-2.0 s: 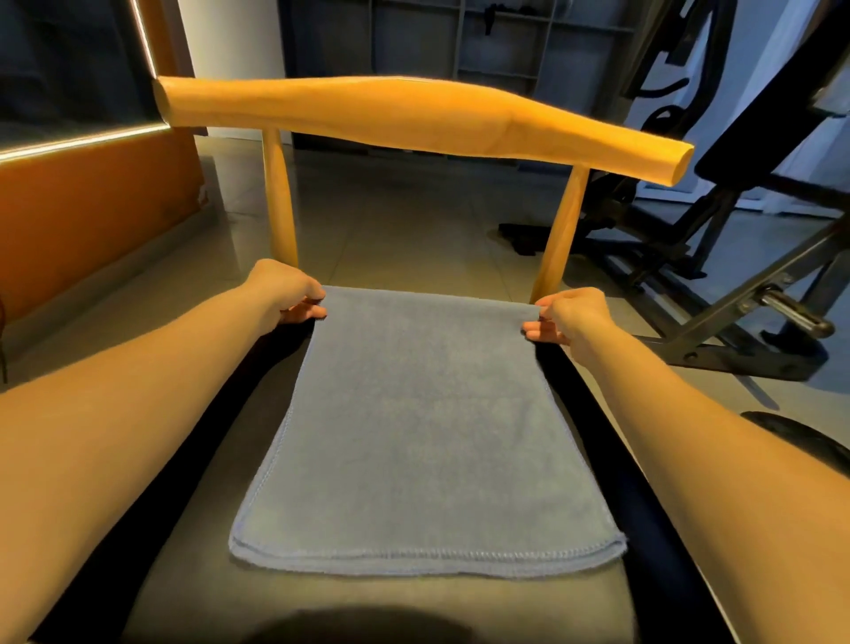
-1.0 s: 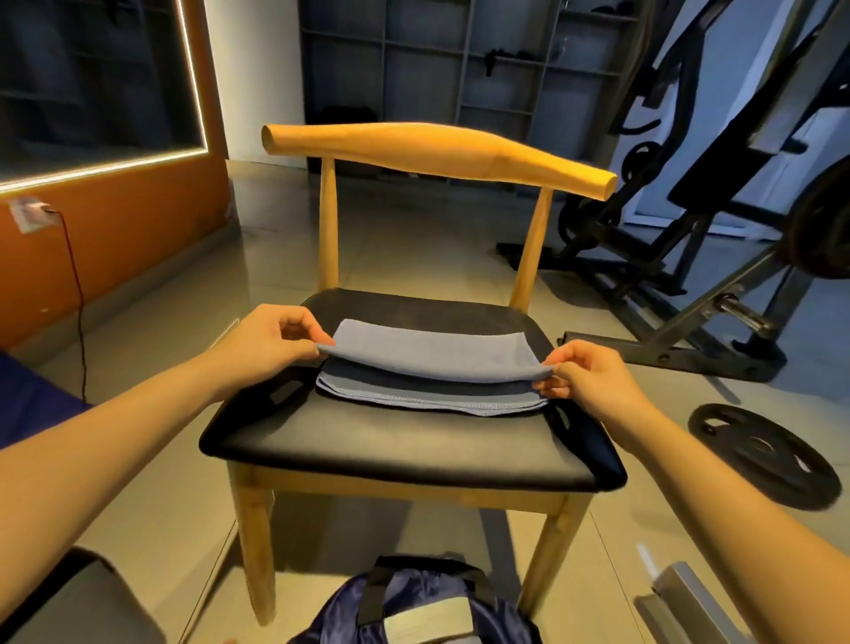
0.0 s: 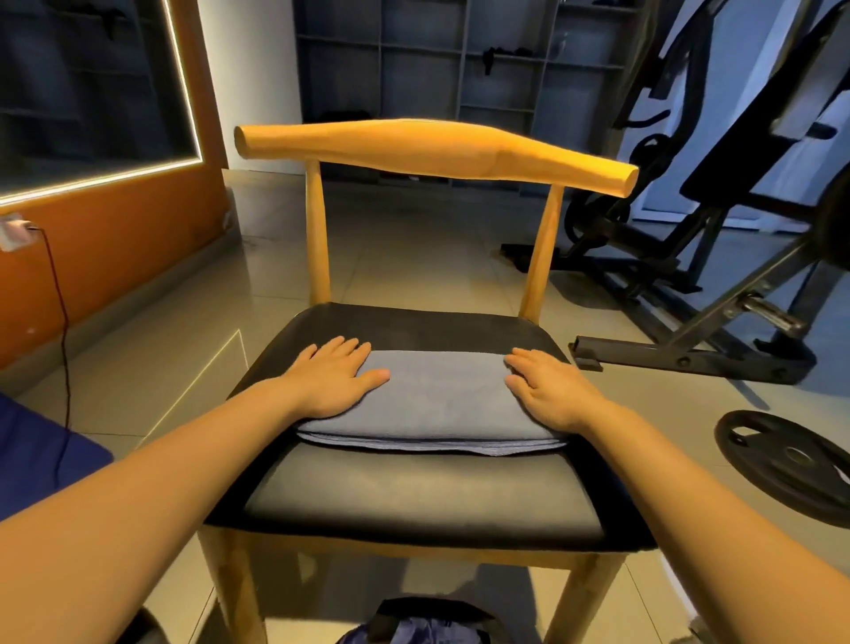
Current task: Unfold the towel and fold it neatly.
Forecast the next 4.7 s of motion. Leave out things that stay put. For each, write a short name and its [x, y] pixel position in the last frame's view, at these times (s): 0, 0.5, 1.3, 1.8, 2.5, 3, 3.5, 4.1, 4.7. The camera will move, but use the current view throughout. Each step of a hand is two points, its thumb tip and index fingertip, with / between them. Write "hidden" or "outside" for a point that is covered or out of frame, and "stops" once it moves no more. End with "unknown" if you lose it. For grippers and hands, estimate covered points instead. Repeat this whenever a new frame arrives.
blue-grey towel: [436, 398] [431, 398] [448, 389] [452, 379] [453, 385] [458, 390] [458, 400] [454, 402] [453, 410]
left hand: [384, 369]/[367, 342] [353, 378]/[326, 373] [412, 306]/[407, 288] [463, 452]/[453, 454] [511, 479]/[475, 450] [458, 452]/[455, 449] [427, 435]/[441, 437] [430, 447]/[432, 449] [418, 435]/[420, 444]
right hand: [507, 373]/[503, 357] [514, 366]/[515, 370] [528, 413]/[522, 412] [534, 403]/[535, 409] [542, 406]/[531, 409] [550, 408]/[532, 413] [545, 425]/[545, 444] [529, 423]/[526, 431] [531, 436]/[540, 451]

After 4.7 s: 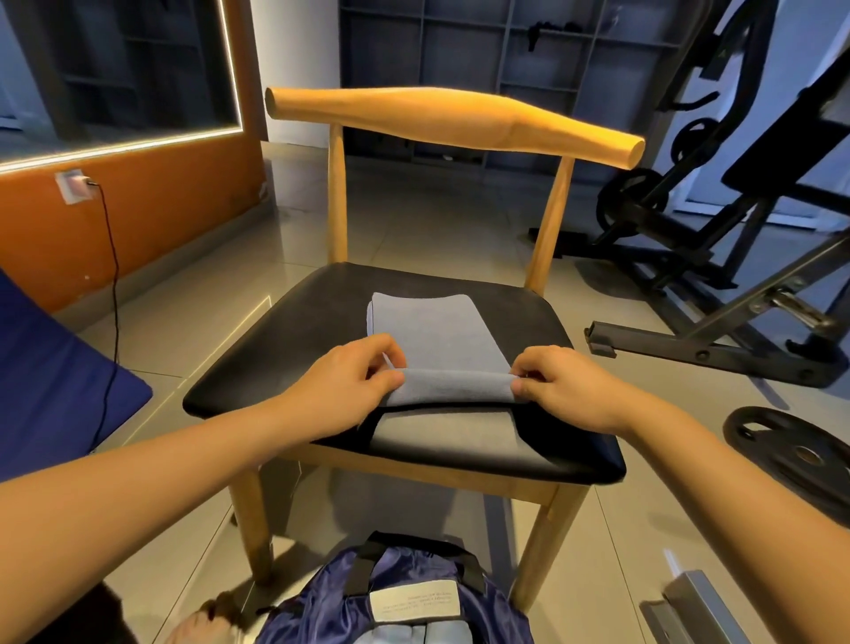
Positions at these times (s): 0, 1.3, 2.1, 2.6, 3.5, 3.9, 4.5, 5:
blue-grey towel: [438, 351] [435, 354] [436, 362] [433, 373] [432, 349] [426, 350] [440, 332] [498, 425]
left hand: [404, 368]/[405, 376] [402, 360]/[397, 366] [403, 346]/[398, 348] [401, 363]/[396, 367] [407, 327]/[390, 351] [401, 347]/[382, 351] [414, 346]/[407, 347] [471, 365]/[459, 359]
right hand: [508, 381]/[515, 394] [487, 361]/[494, 367] [481, 358]/[487, 364] [486, 375]/[483, 375] [474, 338]/[474, 357] [472, 328]/[472, 329] [477, 308]/[478, 324] [470, 369]/[470, 343]

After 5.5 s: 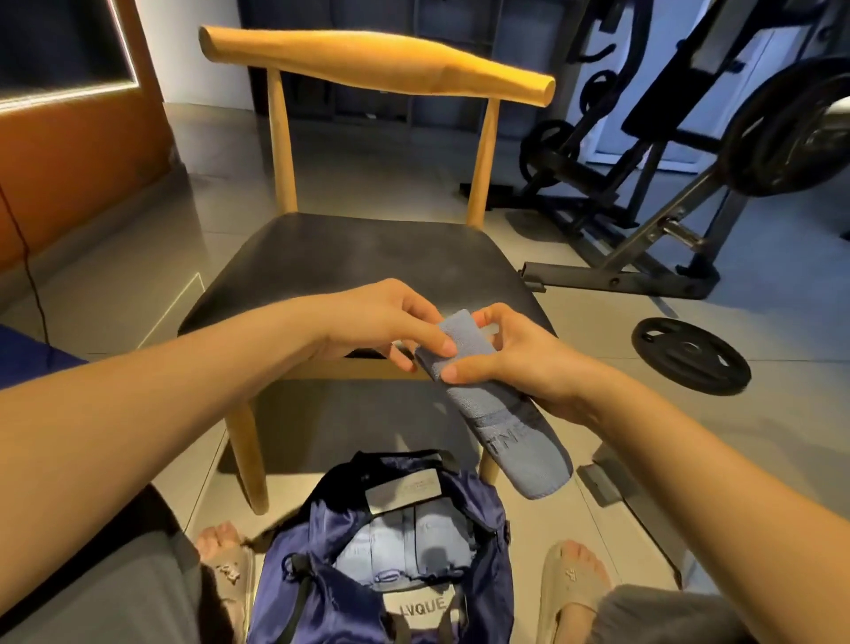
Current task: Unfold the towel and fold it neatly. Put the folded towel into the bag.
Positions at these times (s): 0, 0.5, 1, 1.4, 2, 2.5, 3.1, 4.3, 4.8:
blue-grey towel: [491, 405] [422, 460] [439, 537] [401, 532] [399, 511] [405, 520] [406, 526] hidden hidden
blue-grey towel: hidden [714, 621] [714, 621] [714, 621] [714, 621] [714, 621] [714, 621] outside outside
left hand: [452, 351]/[452, 351] [393, 414]/[395, 420] [394, 495]/[396, 474] [397, 441]/[390, 444] [402, 441]/[398, 444] [405, 515]/[395, 490] [405, 534]/[400, 494] outside outside
right hand: [442, 380]/[461, 334] [419, 505]/[431, 482] [436, 573]/[440, 568] [393, 565]/[411, 554] [390, 513]/[411, 539] [395, 542]/[403, 563] [399, 555]/[397, 573] outside outside

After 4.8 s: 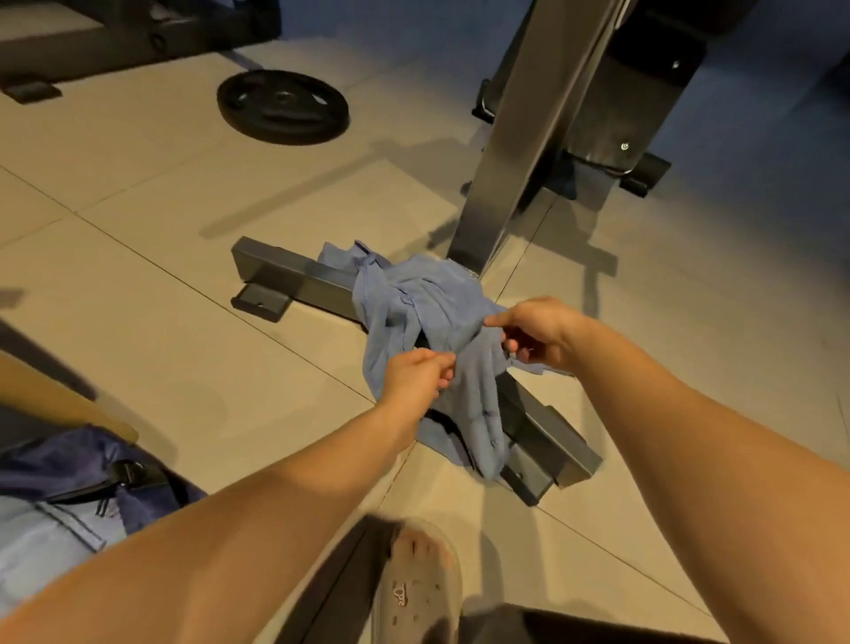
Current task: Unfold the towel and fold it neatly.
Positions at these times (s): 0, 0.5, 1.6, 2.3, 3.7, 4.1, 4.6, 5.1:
blue-grey towel: [454, 345] [327, 174] hidden hidden outside hidden hidden hidden
left hand: [450, 359]/[453, 367] [248, 196]/[240, 95] unknown
right hand: [487, 324]/[498, 326] outside unknown

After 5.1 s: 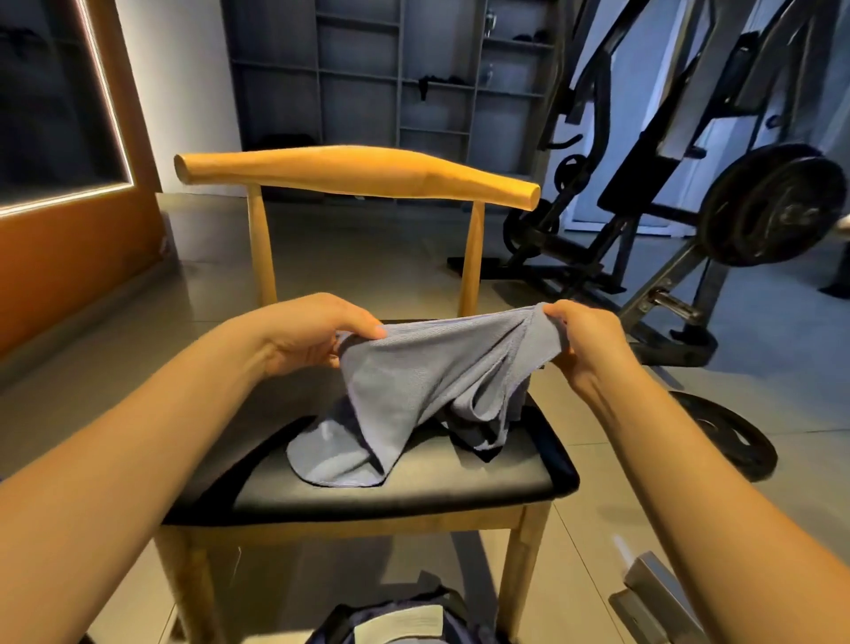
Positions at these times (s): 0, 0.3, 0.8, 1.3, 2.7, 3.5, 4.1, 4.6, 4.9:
blue-grey towel: [425, 385] [425, 376] [423, 400] [423, 400] [420, 396] [474, 344] [500, 338] [514, 348] [509, 357]
left hand: [386, 336]/[388, 346] [368, 292]/[373, 300] [446, 308]/[447, 314] [442, 311]/[446, 319] [438, 298]/[447, 306] [448, 362]/[412, 370] [485, 386]/[462, 383] [483, 405]/[472, 390] [490, 426]/[478, 407]
right hand: [545, 315]/[542, 311] [536, 310]/[529, 313] [480, 320]/[462, 308] [456, 306]/[460, 323] [449, 302]/[453, 308] [546, 251]/[534, 255] [550, 254]/[535, 250] [567, 276]/[555, 272] [559, 286]/[548, 283]

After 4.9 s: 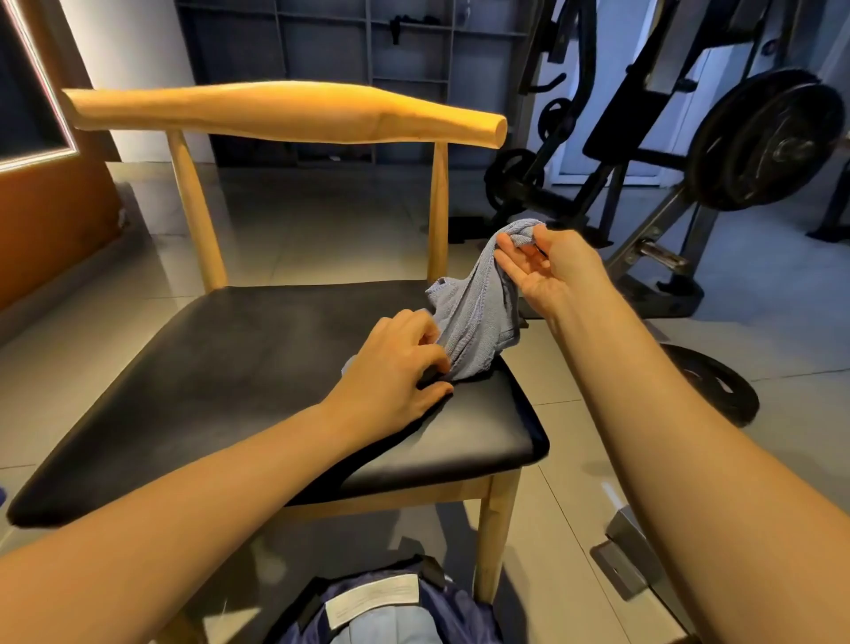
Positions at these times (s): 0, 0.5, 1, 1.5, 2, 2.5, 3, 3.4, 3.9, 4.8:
blue-grey towel: [471, 315] [472, 305] [396, 262] [399, 346] [392, 347] [381, 335] [281, 154] [262, 202] [263, 146] [276, 423]
left hand: [451, 393]/[438, 372] [435, 360]/[428, 360] [267, 149]/[265, 159] [262, 267]/[262, 277] [261, 243]/[252, 268] [217, 224]/[214, 237] outside outside outside [119, 495]/[119, 513]
right hand: [526, 232]/[515, 229] [530, 231]/[520, 229] [539, 164]/[527, 159] [541, 201]/[535, 209] [538, 214]/[534, 217] [539, 197]/[530, 199] outside outside [453, 27]/[444, 22] [441, 459]/[443, 471]

